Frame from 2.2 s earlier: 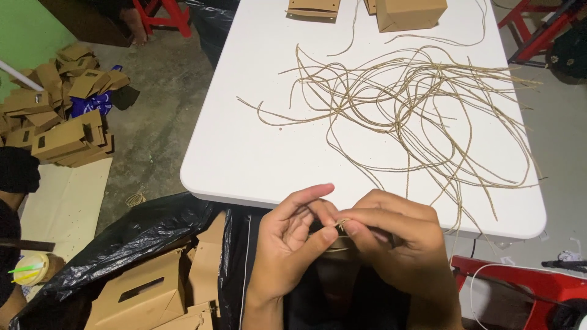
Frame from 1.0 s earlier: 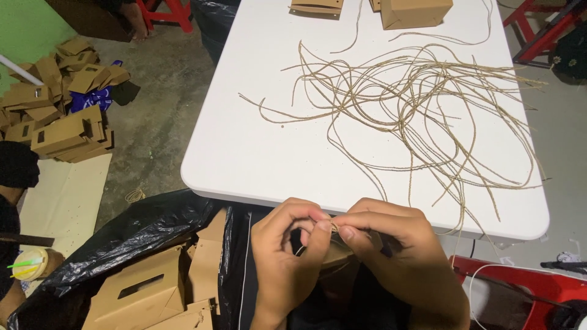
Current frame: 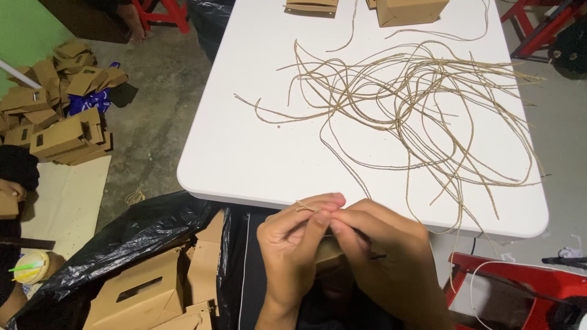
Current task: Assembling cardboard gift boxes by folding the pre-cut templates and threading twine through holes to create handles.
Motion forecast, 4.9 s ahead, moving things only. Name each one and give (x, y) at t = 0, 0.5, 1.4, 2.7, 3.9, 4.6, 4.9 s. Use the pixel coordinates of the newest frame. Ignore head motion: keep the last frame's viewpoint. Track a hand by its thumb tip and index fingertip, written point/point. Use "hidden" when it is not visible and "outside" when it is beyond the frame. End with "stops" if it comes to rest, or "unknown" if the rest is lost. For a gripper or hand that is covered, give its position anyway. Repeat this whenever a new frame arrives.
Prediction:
brown cardboard gift box: (330, 257) (335, 245) (355, 323) outside (340, 273) (346, 285) (341, 290)
piece of twine: (310, 209) (326, 224) (424, 291) (397, 264) (345, 210) (348, 235) (341, 231)
left hand: (328, 210)/(337, 213) (335, 247)/(335, 193) (363, 294)/outside (360, 303)/outside (295, 184)/(293, 175) (305, 237)/(297, 222) (306, 239)/(300, 225)
right hand: (339, 223)/(329, 226) (351, 232)/(339, 231) (528, 239)/(510, 282) (469, 172)/(469, 206) (444, 268)/(423, 233) (410, 257)/(400, 230) (382, 208)/(374, 209)

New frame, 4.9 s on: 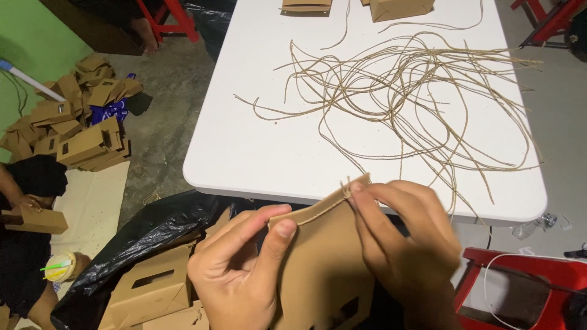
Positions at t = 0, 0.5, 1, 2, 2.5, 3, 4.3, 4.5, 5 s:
brown cardboard gift box: (323, 266) (308, 268) (291, 273) (264, 274) (220, 286) (182, 288) hidden hidden hidden
piece of twine: (323, 212) (303, 204) (291, 222) (267, 214) (216, 245) (138, 233) hidden hidden hidden
piece of twine: hidden hidden hidden hidden hidden hidden (341, 156) (363, 148) (384, 198)
left hand: (289, 219)/(284, 208) (282, 212)/(281, 202) (257, 212)/(257, 203) (214, 213)/(210, 203) (145, 267)/(145, 253) outside (309, 148)/(320, 120) (354, 150)/(353, 143) (373, 199)/(348, 202)
right hand: (362, 190)/(354, 191) (318, 195)/(319, 185) (314, 237)/(319, 224) (310, 212)/(309, 211) (262, 283)/(251, 232) (207, 264)/(211, 266) (348, 159)/(351, 157) (369, 145)/(361, 142) (398, 207)/(387, 165)

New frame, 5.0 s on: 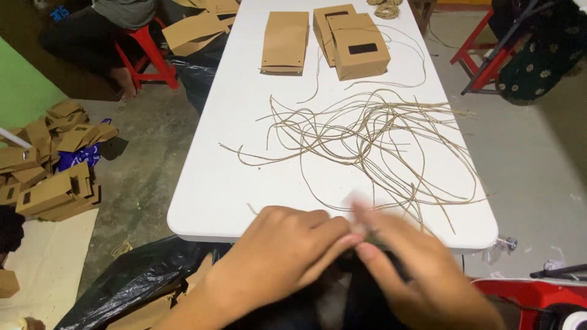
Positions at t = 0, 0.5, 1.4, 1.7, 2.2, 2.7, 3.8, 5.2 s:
brown cardboard gift box: (359, 46) (359, 46) (359, 42) (352, 48) (371, 130) (309, 264) (307, 306) (267, 274)
piece of twine: (356, 234) (504, 206) (566, 229) (575, 220) (488, 167) (346, 201) (263, 257) (335, 254)
left hand: (346, 235)/(326, 239) (328, 57)/(315, 56) (366, 37)/(326, 24) (367, 45)/(330, 43) (360, 188)/(329, 125) (231, 246)/(247, 241) (281, 276)/(293, 273) (240, 247)/(244, 236)
right hand: (369, 241)/(357, 204) (500, 213)/(487, 214) (534, 237)/(526, 253) (546, 231)/(536, 249) (451, 214)/(459, 167) (341, 246)/(350, 224) (323, 271)/(321, 298) (338, 248)/(334, 257)

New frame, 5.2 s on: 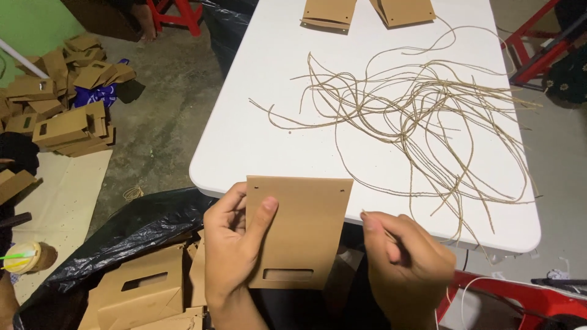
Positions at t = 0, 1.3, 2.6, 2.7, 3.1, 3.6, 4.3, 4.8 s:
brown cardboard gift box: (295, 231) (308, 242) (318, 271) (321, 272) (322, 260) (329, 277) (348, 284) (348, 276)
piece of twine: (371, 222) (345, 219) (344, 310) (333, 262) (338, 265) (356, 269) (363, 248) (349, 232)
left hand: (272, 199)/(276, 190) (309, 241)/(310, 226) (309, 243)/(312, 238) (314, 248)/(318, 243) (338, 266)/(333, 252) (364, 273)/(342, 264) (385, 249)/(352, 254) (369, 230)/(338, 234)
right hand: (376, 216)/(369, 224) (357, 210)/(344, 233) (339, 263)/(340, 257) (331, 266)/(342, 269) (338, 268)/(343, 263) (363, 286)/(358, 276) (397, 271)/(365, 291) (364, 270)/(360, 241)

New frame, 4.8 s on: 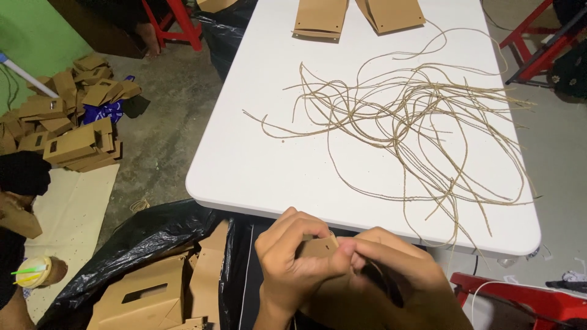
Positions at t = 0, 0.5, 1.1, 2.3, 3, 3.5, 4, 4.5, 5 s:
brown cardboard gift box: (335, 284) (343, 288) (340, 297) (342, 266) (326, 273) (334, 250) (309, 232) (294, 222) (291, 225)
piece of twine: (336, 240) (338, 247) (342, 244) (334, 209) (294, 209) (306, 181) (246, 184) (333, 236) (330, 235)
left hand: (354, 238)/(325, 242) (320, 247)/(335, 251) (334, 247)/(335, 250) (332, 224)/(333, 199) (271, 192)/(273, 182) (337, 223)/(321, 208) (290, 203)/(283, 198) (271, 201)/(266, 194) (271, 201)/(266, 197)
right hand: (353, 278)/(347, 249) (363, 285)/(338, 249) (373, 271)/(342, 246) (372, 236)/(353, 218) (350, 238)/(330, 233) (363, 218)/(349, 202) (301, 279)/(284, 264) (263, 274)/(249, 286) (274, 278)/(265, 287)

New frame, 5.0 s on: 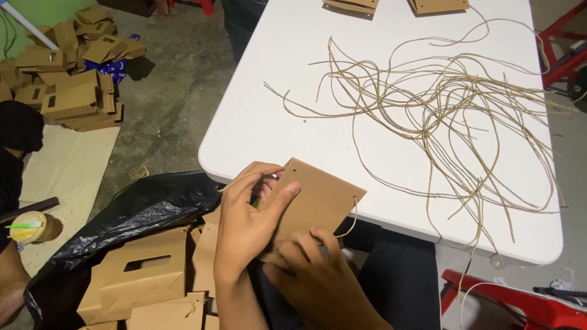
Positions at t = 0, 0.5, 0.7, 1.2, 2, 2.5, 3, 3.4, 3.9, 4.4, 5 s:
brown cardboard gift box: (314, 211) (293, 213) (295, 213) (294, 215) (306, 220) (325, 224) (328, 225) (343, 235) (346, 234) (341, 238) (347, 242)
piece of twine: (351, 225) (330, 226) (272, 243) (368, 215) (397, 249) (333, 197) (327, 214) (337, 207) (339, 220) (360, 214) (362, 208)
left hand: (295, 184)/(288, 179) (278, 184)/(271, 177) (279, 184)/(272, 177) (281, 181)/(277, 172) (293, 183)/(295, 177) (313, 186)/(310, 179) (325, 196)/(324, 191) (344, 205)/(348, 201) (344, 205)/(343, 211) (341, 207)/(346, 193) (352, 210)/(354, 203)
right hand: (288, 263)/(279, 271) (294, 240)/(287, 254) (297, 237)/(291, 244) (435, 215)/(425, 204) (577, 247)/(522, 220) (354, 217)/(344, 210) (345, 227)/(352, 223) (362, 226)/(352, 227) (350, 215)/(351, 228) (369, 215)/(377, 251) (376, 217)/(382, 259)

